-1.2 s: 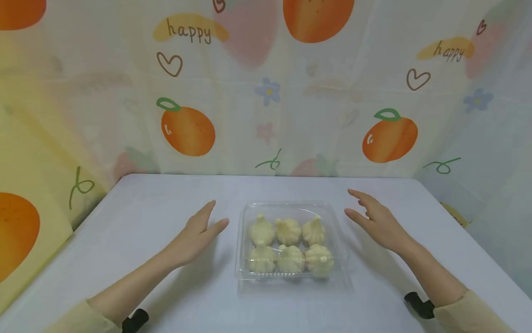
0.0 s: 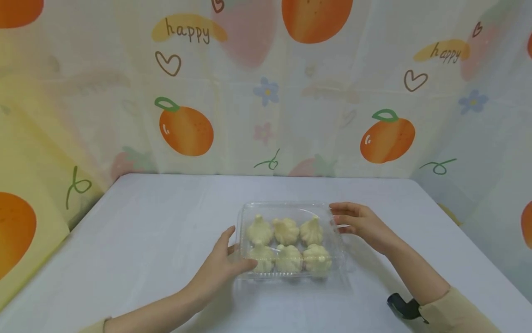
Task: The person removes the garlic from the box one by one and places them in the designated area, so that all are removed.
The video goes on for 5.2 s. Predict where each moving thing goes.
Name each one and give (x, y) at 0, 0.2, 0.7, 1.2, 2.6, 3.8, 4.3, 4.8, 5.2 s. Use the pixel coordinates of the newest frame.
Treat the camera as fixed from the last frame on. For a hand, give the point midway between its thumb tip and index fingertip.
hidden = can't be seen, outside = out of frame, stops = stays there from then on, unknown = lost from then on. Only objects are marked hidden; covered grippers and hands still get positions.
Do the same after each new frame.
left hand: (240, 241) (243, 248) (245, 254) (246, 253) (247, 250) (248, 250) (249, 251) (246, 249) (245, 249)

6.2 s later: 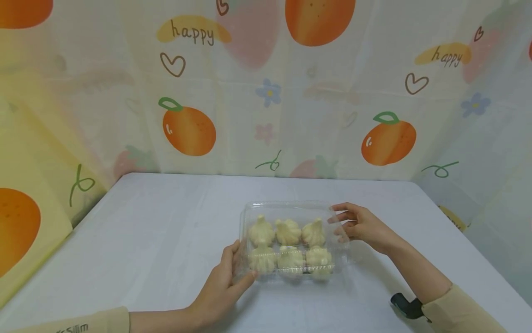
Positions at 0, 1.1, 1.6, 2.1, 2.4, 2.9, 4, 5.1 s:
clear plastic clamshell box: (292, 243) (294, 243) (294, 243) (294, 240) (294, 236) (293, 233) (291, 231) (291, 236)
left hand: (246, 254) (242, 258) (243, 257) (237, 241) (235, 212) (244, 189) (244, 187) (241, 201)

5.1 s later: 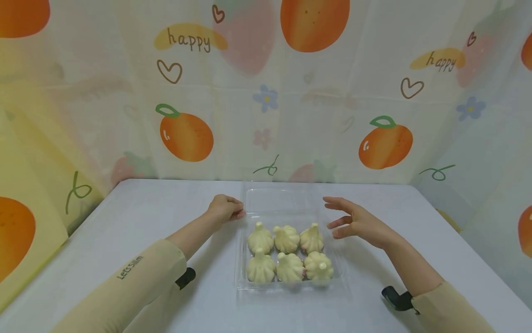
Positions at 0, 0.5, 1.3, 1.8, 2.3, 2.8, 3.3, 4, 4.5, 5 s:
white garlic bulb: (260, 268) (260, 268) (260, 268) (260, 268) (260, 268) (260, 269) (260, 268) (261, 263) (261, 248) (255, 232)
left hand: (238, 206) (238, 204) (259, 199) (261, 239) (260, 251) (259, 256) (260, 256) (261, 251) (258, 236) (248, 219)

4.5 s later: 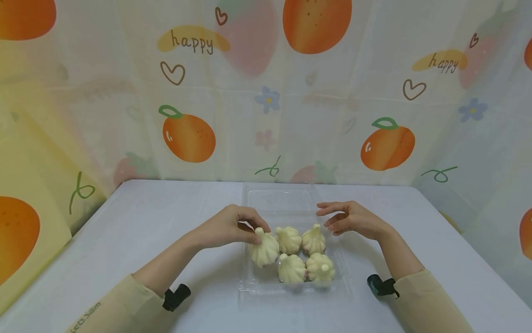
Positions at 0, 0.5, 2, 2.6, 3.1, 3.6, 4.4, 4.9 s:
white garlic bulb: (263, 249) (257, 233) (212, 201) (211, 208) stops
left hand: (260, 237) (250, 220) (207, 189) (208, 196) (207, 197) (207, 198) (205, 186) (219, 181)

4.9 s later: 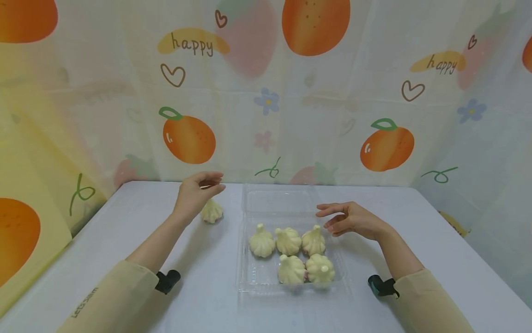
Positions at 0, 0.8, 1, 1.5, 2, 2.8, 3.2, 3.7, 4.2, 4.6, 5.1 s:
white garlic bulb: (291, 270) (291, 270) (291, 270) (291, 270) (291, 270) (291, 271) (291, 270) (290, 268) (289, 258) (285, 245) (266, 223)
left hand: (219, 182) (260, 205) (268, 213) (284, 240) (286, 256) (285, 261) (284, 260) (284, 257) (283, 246) (277, 231) (257, 210)

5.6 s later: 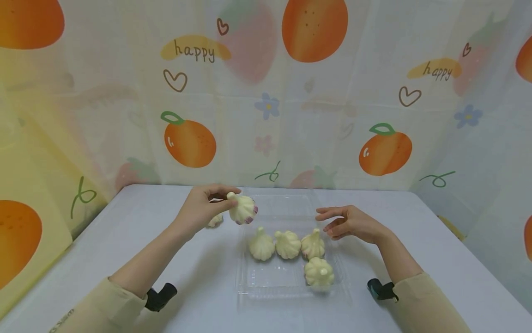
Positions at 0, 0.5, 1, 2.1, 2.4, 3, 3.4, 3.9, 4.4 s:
white garlic bulb: (242, 209) (217, 193) (194, 189) (180, 209) (181, 214) (181, 216) stops
left hand: (234, 197) (206, 182) (183, 176) (174, 197) (175, 201) (175, 203) (177, 202) (177, 203) (176, 196)

